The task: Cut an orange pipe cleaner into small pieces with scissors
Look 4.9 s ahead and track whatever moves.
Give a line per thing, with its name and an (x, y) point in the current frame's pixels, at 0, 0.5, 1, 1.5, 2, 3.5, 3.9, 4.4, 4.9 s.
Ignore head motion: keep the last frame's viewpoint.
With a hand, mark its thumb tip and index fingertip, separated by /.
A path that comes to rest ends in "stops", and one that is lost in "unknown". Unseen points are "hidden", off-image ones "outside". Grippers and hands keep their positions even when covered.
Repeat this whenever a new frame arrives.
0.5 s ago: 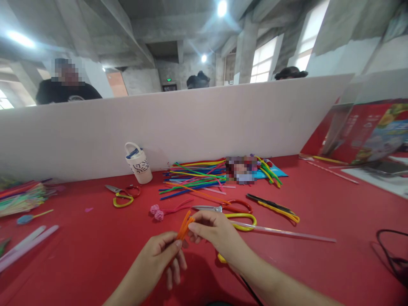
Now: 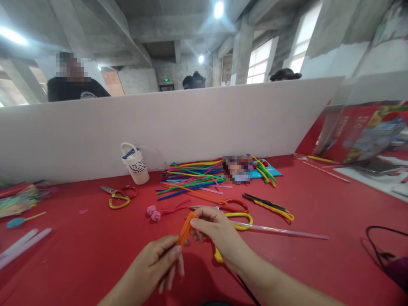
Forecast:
bunch of orange pipe cleaners: (178, 242) (170, 263) (171, 251) (168, 255) (164, 268) (171, 255) (163, 263) stops
left hand: (184, 245)/(183, 264) (185, 244)/(189, 252) (184, 242)/(183, 257) (185, 244)/(187, 255) (183, 242)/(183, 256) (184, 245)/(178, 261) (181, 238)/(179, 256) stops
right hand: (189, 222)/(193, 225) (183, 234)/(185, 237) (182, 236)/(185, 233) (183, 240)/(184, 243) (181, 236)/(185, 241) (183, 240)/(190, 250) (184, 231)/(186, 236) (185, 232)/(187, 237) (186, 228)/(185, 239)

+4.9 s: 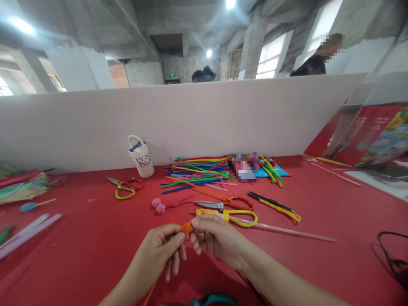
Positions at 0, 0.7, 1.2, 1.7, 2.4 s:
bunch of orange pipe cleaners: (168, 255) (160, 267) (139, 267) (146, 263) (172, 267)
teal-handled pliers: (205, 301) (205, 301) outside (207, 207) (183, 189)
left hand: (187, 232)/(186, 247) (190, 236)/(187, 254) (165, 235)/(163, 248) (163, 240)/(163, 254) (178, 256)/(174, 278)
right hand: (193, 221)/(191, 231) (190, 229)/(190, 235) outside/(199, 300) (212, 213)/(213, 211) (185, 193)/(184, 186)

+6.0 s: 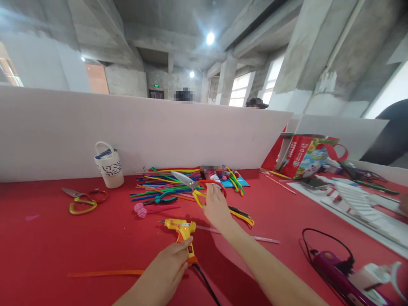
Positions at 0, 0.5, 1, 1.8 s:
bunch of orange pipe cleaners: (124, 273) (174, 259) (139, 287) (150, 300)
large scissors with yellow and red handles: (198, 187) (209, 208) (162, 253) (176, 248)
yellow hot glue gun: (184, 232) (200, 228) stops
left hand: (186, 264)/(197, 257) (187, 251)/(188, 268) (156, 273)/(151, 295) (163, 283)/outside
right hand: (198, 198)/(200, 188) (196, 220)/(199, 226) (155, 286)/(168, 271) (164, 277)/(172, 266)

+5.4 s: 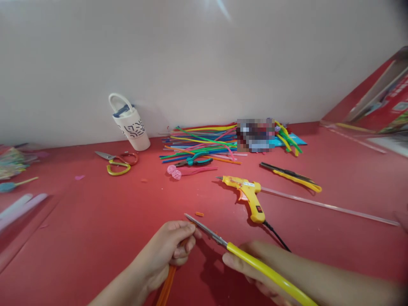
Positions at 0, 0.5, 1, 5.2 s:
bunch of orange pipe cleaners: (170, 277) (199, 257) (199, 259) (169, 272)
large scissors with yellow and red handles: (228, 246) (225, 217) (216, 226) hidden
left hand: (196, 225)/(200, 238) (215, 247)/(215, 268) (222, 248)/(217, 267) (198, 227)/(200, 234)
right hand: (224, 252)/(248, 274) (219, 246)/(224, 234) (220, 246)/(221, 237) unknown

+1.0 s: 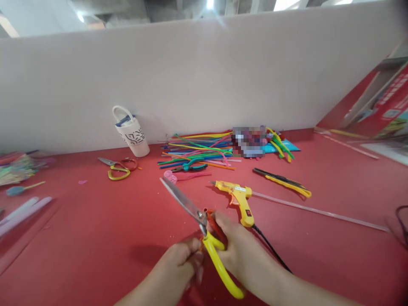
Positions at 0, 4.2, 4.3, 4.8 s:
bunch of orange pipe cleaners: (188, 259) (159, 272) stops
large scissors with yellow and red handles: (205, 228) hidden hidden (216, 245)
left hand: (211, 250)/(205, 268) (189, 229)/(191, 236) stops

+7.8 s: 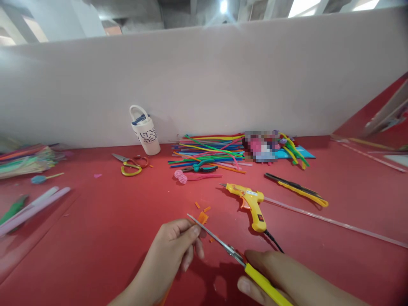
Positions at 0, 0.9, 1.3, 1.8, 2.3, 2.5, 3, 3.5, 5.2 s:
bunch of orange pipe cleaners: (182, 259) (174, 273) (172, 275) (172, 277) (190, 263) (192, 264) (192, 262) (185, 263) (179, 271)
large scissors with yellow and red handles: hidden (235, 253) (234, 249) (234, 243) (233, 225) (231, 222) (220, 229) (239, 224) (244, 261)
left hand: (201, 225)/(203, 242) (201, 225)/(200, 242) (202, 230)/(199, 241) (204, 223)/(201, 244) (214, 239)/(214, 258) (216, 242)/(214, 259) (221, 246)/(215, 259) (208, 234)/(206, 250) (202, 226)/(205, 243)

